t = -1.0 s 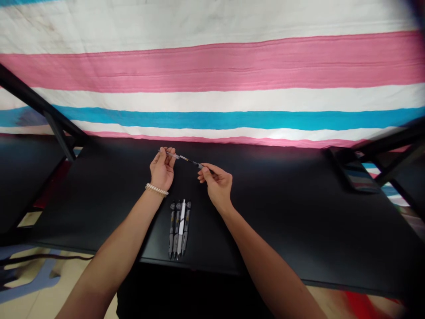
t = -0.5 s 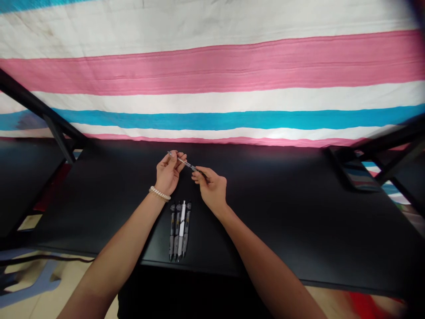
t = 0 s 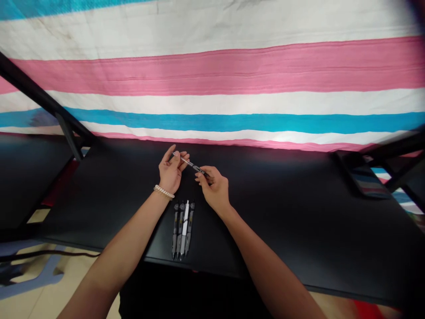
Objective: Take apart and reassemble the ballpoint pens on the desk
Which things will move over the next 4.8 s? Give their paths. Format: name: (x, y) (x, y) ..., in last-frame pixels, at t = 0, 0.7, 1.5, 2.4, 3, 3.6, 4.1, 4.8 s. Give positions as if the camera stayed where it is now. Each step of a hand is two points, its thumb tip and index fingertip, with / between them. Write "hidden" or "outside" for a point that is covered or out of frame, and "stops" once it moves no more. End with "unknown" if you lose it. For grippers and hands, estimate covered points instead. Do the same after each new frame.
grey patterned ballpoint pen: (191, 165) (192, 166) (193, 166) (192, 167) (190, 165) (190, 166) (173, 169) (170, 169)
left hand: (180, 152)/(178, 148) (181, 152)/(180, 150) (182, 152)/(182, 150) (182, 152)/(180, 147) (179, 151)/(180, 153) (178, 150)/(181, 155) (158, 153)/(160, 163) (150, 153)/(158, 165)

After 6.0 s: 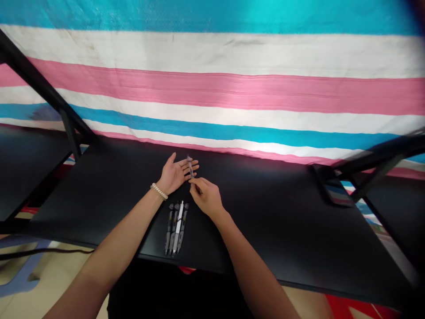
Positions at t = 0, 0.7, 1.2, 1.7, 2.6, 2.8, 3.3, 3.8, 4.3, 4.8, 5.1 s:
grey patterned ballpoint pen: (193, 175) (223, 185) stops
grey patterned ballpoint pen: (183, 228) (183, 228) (189, 226) (196, 202) (188, 172) (186, 170) (186, 170) (186, 169) (183, 166) (184, 168) (186, 169)
left hand: (175, 152)/(191, 158) (186, 163)/(182, 167) (184, 163)/(179, 168) (185, 163)/(188, 164) (178, 155)/(179, 158) (175, 154)/(177, 157) (175, 155)/(176, 157) (175, 155)/(176, 157) (162, 150)/(164, 154) (165, 150)/(167, 154) (174, 154)/(176, 156)
right hand: (194, 185)/(188, 182) (196, 228)/(192, 221) (186, 243)/(184, 235) (195, 215)/(198, 210) (190, 175)/(185, 175) (190, 173)/(188, 168) (190, 175)/(188, 174) (190, 174)/(189, 169) (195, 172)/(191, 170) (193, 173)/(190, 170) (191, 176)/(190, 172)

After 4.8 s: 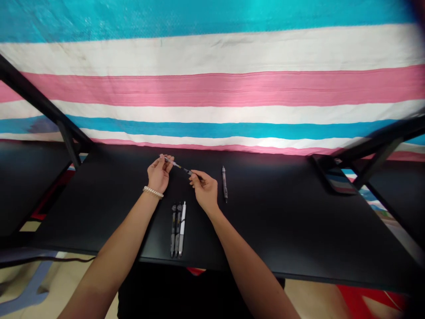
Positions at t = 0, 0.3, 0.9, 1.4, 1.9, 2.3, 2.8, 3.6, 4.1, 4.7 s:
grey patterned ballpoint pen: (183, 169) (186, 171) (187, 174) (188, 173) (186, 171) (185, 171) (186, 171) (164, 173) stops
left hand: (164, 153)/(166, 156) (173, 156)/(174, 158) (176, 158)/(175, 154) (176, 158)/(177, 157) (172, 156)/(173, 158) (173, 157)/(174, 158) (174, 158)/(175, 157) (145, 158)/(151, 172) stops
right hand: (193, 174)/(190, 171) (191, 176)/(189, 172) (192, 173)/(190, 185) (196, 171)/(190, 175) (189, 175)/(189, 174) (189, 176)/(188, 174) (193, 174)/(191, 186) (208, 171)/(200, 176) (207, 172)/(200, 177) (198, 174)/(197, 174)

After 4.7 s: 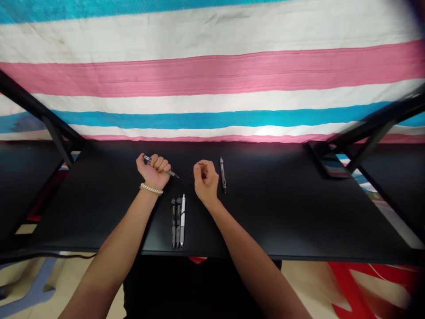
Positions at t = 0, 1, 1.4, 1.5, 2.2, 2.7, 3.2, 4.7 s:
grey patterned ballpoint pen: (161, 167) (235, 177) (226, 173) stops
white ballpoint pen with grey grip: (183, 220) (183, 220) (183, 220) (183, 220) (195, 216) (178, 165) (181, 166) (181, 162)
left hand: (142, 151)/(151, 166) (168, 152)/(169, 158) (174, 155)/(172, 159) (173, 155)/(172, 159) (175, 156)/(173, 160) (172, 152)/(173, 150) (172, 152)/(170, 149) (170, 151)/(167, 151)
right hand: (196, 166)/(195, 166) (237, 185)/(235, 184) (225, 191)/(225, 187) (208, 205)/(206, 200) (195, 227)/(194, 230) (178, 172)/(181, 170) (184, 170)/(180, 173) (185, 166)/(184, 161)

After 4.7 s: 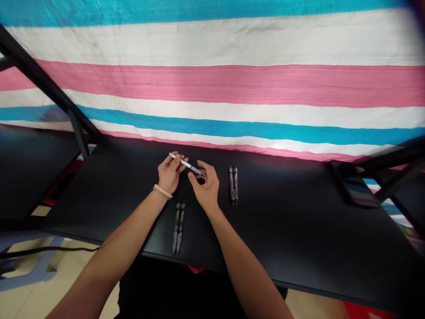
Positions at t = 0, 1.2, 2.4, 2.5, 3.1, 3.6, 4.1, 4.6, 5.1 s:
white ballpoint pen with grey grip: (190, 167) (188, 162) (189, 167) (189, 167) (189, 168) (186, 170) (177, 174) (180, 173) (233, 173)
left hand: (180, 155)/(178, 154) (170, 151)/(169, 152) (179, 155)/(177, 154) (179, 154)/(177, 154) (180, 155)/(177, 154) (173, 151)/(176, 153) (162, 154)/(166, 164) (157, 150)/(172, 158) (177, 155)/(181, 158)
right hand: (195, 171)/(193, 167) (202, 168)/(201, 166) (196, 170)/(195, 171) (195, 170)/(195, 171) (193, 172)/(193, 173) (190, 176)/(187, 180) (183, 181)/(183, 179) (185, 179)/(185, 175) (238, 182)/(236, 181)

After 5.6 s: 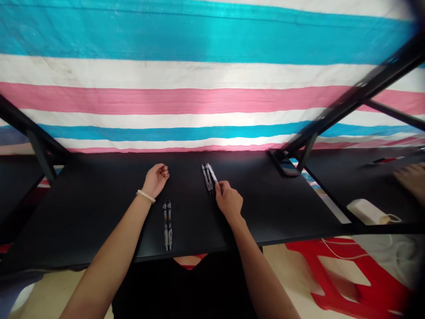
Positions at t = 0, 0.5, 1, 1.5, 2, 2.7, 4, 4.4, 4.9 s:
grey patterned ballpoint pen: (169, 225) (169, 225) (169, 225) (169, 225) (169, 225) (169, 225) (170, 223) (175, 223) (173, 176)
left hand: (164, 165)/(162, 167) (165, 165)/(163, 167) (165, 165)/(163, 168) (165, 165)/(164, 168) (166, 165)/(164, 168) (167, 165)/(165, 168) (167, 164)/(164, 168) (166, 165)/(164, 168) (165, 161)/(168, 159)
right hand: (217, 184)/(219, 186) (216, 185)/(218, 184) (218, 186)/(218, 185) (217, 186)/(217, 185) (215, 186)/(216, 185) (208, 188)/(215, 184) (169, 237)/(168, 239) (175, 232)/(173, 231) (174, 181)/(174, 180)

